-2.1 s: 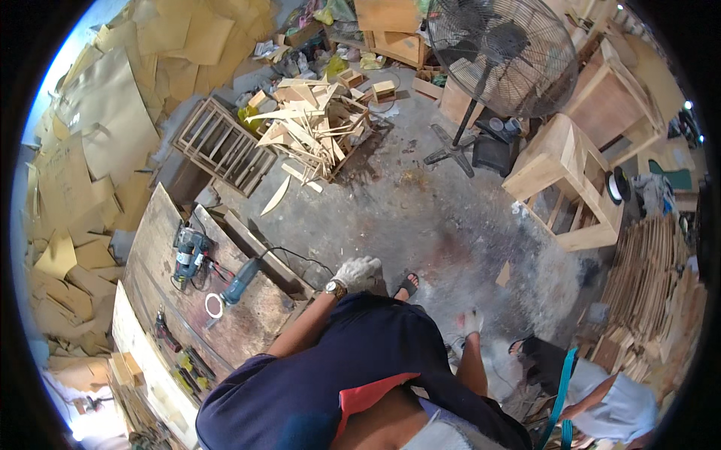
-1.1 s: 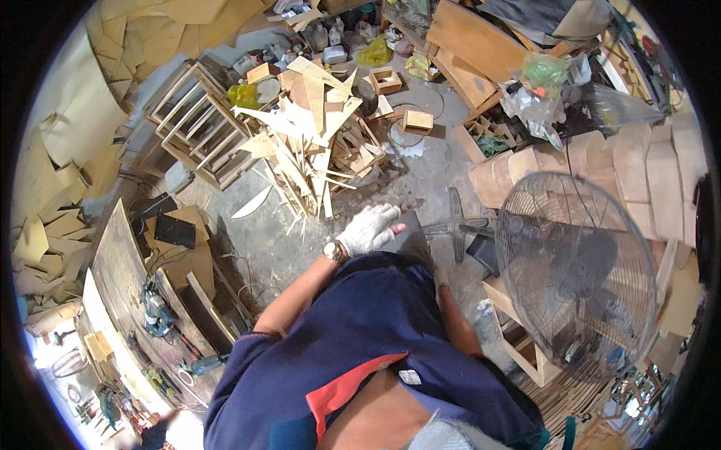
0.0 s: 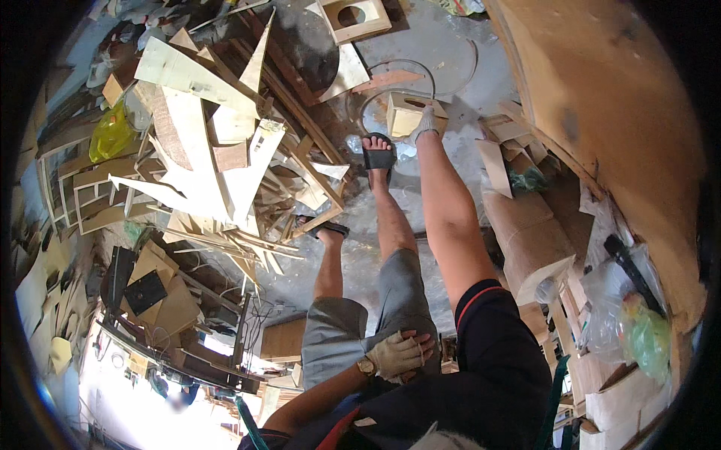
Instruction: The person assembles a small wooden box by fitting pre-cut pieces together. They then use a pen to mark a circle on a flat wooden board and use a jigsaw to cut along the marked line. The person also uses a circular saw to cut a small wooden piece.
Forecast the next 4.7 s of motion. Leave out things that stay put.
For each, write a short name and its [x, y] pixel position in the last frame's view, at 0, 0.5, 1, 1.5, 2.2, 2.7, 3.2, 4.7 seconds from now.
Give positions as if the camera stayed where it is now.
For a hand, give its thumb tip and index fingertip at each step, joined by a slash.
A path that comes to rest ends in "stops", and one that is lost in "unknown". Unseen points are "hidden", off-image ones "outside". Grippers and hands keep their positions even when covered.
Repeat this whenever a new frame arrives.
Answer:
small wooden box with round hole: [412, 116] [383, 135] [197, 370] [272, 407] [300, 409] [280, 407] [263, 396] [197, 388]
left hand: [412, 369]/[428, 350] [419, 350]/[430, 332] [224, 389]/[187, 363] [277, 398]/[281, 399] [303, 408]/[311, 402] [282, 405]/[289, 400] [263, 403]/[268, 397] [200, 392]/[199, 385]
right hand: [432, 103]/[414, 105] [398, 156]/[417, 145] [230, 370]/[217, 338] [266, 407]/[254, 411] [293, 407]/[287, 407] [271, 406]/[269, 405] [254, 395]/[251, 396] [202, 385]/[201, 382]

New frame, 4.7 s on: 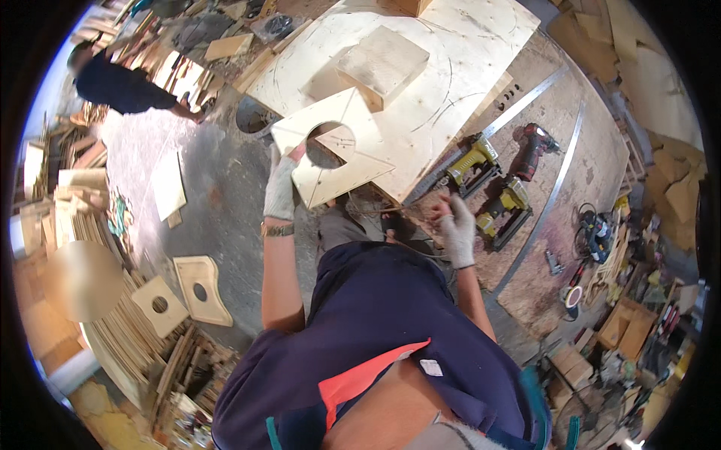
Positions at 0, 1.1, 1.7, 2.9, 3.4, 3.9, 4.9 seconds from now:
small wooden box with round hole: [331, 147] [300, 94] [395, 46] [397, 67] stops
left hand: [300, 149]/[282, 140] [276, 84]/[293, 88] [289, 52]/[302, 49] [351, 82]/[360, 63] [350, 82]/[356, 72] [351, 84]/[360, 70] [345, 88]/[353, 73]
right hand: [441, 205]/[438, 198] [335, 93]/[323, 102] [399, 55]/[412, 59] [387, 110]/[403, 106] [392, 113]/[404, 118] [392, 113]/[401, 111] [389, 118]/[399, 112]

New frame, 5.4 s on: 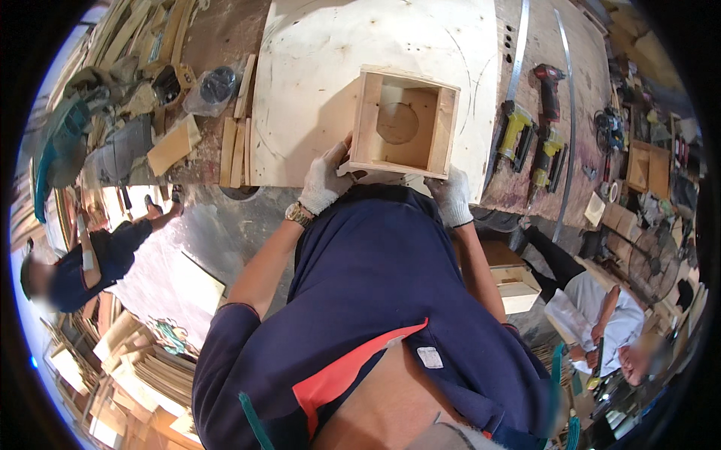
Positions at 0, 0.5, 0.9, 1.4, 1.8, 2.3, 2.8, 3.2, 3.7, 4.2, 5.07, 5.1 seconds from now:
small wooden box with round hole: [403, 123] [421, 124] [424, 125] [412, 131] [400, 138] [379, 142] [369, 139] [368, 140] [377, 139] [397, 127] [413, 119] [414, 118]
left hand: [361, 172]/[355, 139] [364, 172]/[361, 133] [365, 174]/[362, 135] [355, 176]/[355, 133] [341, 126]/[341, 117] [343, 148]/[324, 144] [321, 155]/[299, 143] [315, 158]/[293, 146] [343, 141]/[328, 134] [344, 124]/[341, 106] [354, 165]/[356, 134] [354, 165]/[357, 134]
right hand: [424, 177]/[429, 165] [437, 175]/[449, 169] [445, 175]/[458, 167] [429, 185]/[439, 174] [462, 146]/[443, 137] [420, 148]/[433, 130] [415, 150]/[431, 131] [417, 149]/[433, 130] [421, 147]/[431, 132] [457, 141]/[442, 128] [433, 172]/[440, 164] [433, 171]/[441, 164]

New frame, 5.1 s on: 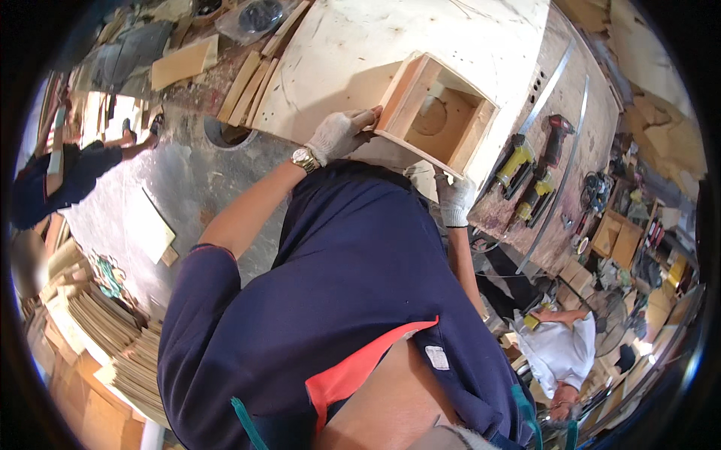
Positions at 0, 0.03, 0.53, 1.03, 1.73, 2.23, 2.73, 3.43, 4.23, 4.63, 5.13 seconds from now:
small wooden box with round hole: [436, 115] [437, 114] [442, 114] [439, 111] [422, 107] [418, 106] [424, 110] [424, 117] [411, 133] [414, 129] [421, 118]
left hand: [365, 137]/[380, 108] [366, 137]/[380, 108] [364, 128]/[372, 111] [365, 112]/[373, 112] [355, 111]/[360, 111] [348, 109]/[353, 106] [348, 126]/[357, 114] [355, 128]/[360, 115] [341, 137]/[342, 140] [353, 148]/[355, 111] [353, 137]/[366, 113]
right hand: [435, 169]/[443, 164] [435, 169]/[444, 164] [442, 163]/[449, 163] [452, 167]/[430, 164] [444, 161]/[425, 157] [452, 160]/[435, 154] [458, 161]/[442, 176] [451, 167]/[436, 176] [442, 172]/[433, 163] [435, 188]/[439, 159] [431, 173]/[435, 162]

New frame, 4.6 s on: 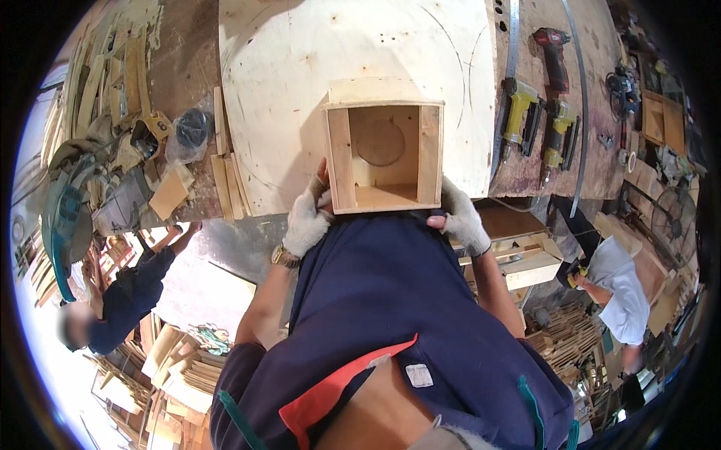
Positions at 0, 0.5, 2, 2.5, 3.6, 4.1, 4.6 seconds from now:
small wooden box with round hole: [384, 155] [389, 133] [398, 136] [397, 136] [399, 132] [387, 134] [385, 155]
left hand: [337, 205]/[323, 165] [338, 185]/[335, 159] [346, 135]/[344, 110] [350, 133]/[344, 110] [354, 136]/[343, 113] [331, 135]/[331, 113] [257, 152]/[262, 127]
right hand: [425, 215]/[426, 169] [428, 182]/[428, 169] [459, 127]/[446, 113] [452, 129]/[442, 115] [450, 125]/[439, 116] [441, 122]/[428, 119] [638, 189]/[643, 168]

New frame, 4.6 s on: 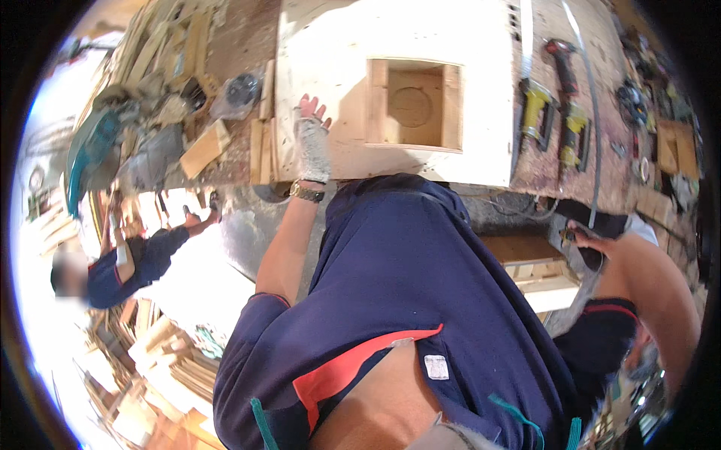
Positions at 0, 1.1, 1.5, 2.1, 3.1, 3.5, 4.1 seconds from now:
blue marker pen: hidden [405, 48] [409, 146] [495, 102] [409, 82] [412, 81] hidden
blue pen cap: hidden [392, 36] [389, 44] [385, 51] [392, 54] stops
left hand: [301, 106]/[307, 94] [332, 89]/[346, 60] [360, 94]/[374, 97] [408, 57]/[380, 55] [415, 58]/[385, 61] [410, 59]/[388, 59] [421, 58]/[391, 60]
right hand: [637, 126]/[640, 116] [413, 64]/[403, 59] [412, 153]/[414, 163] [482, 93]/[467, 84] [422, 101]/[410, 96] [425, 98]/[423, 96] [427, 120]/[429, 123]

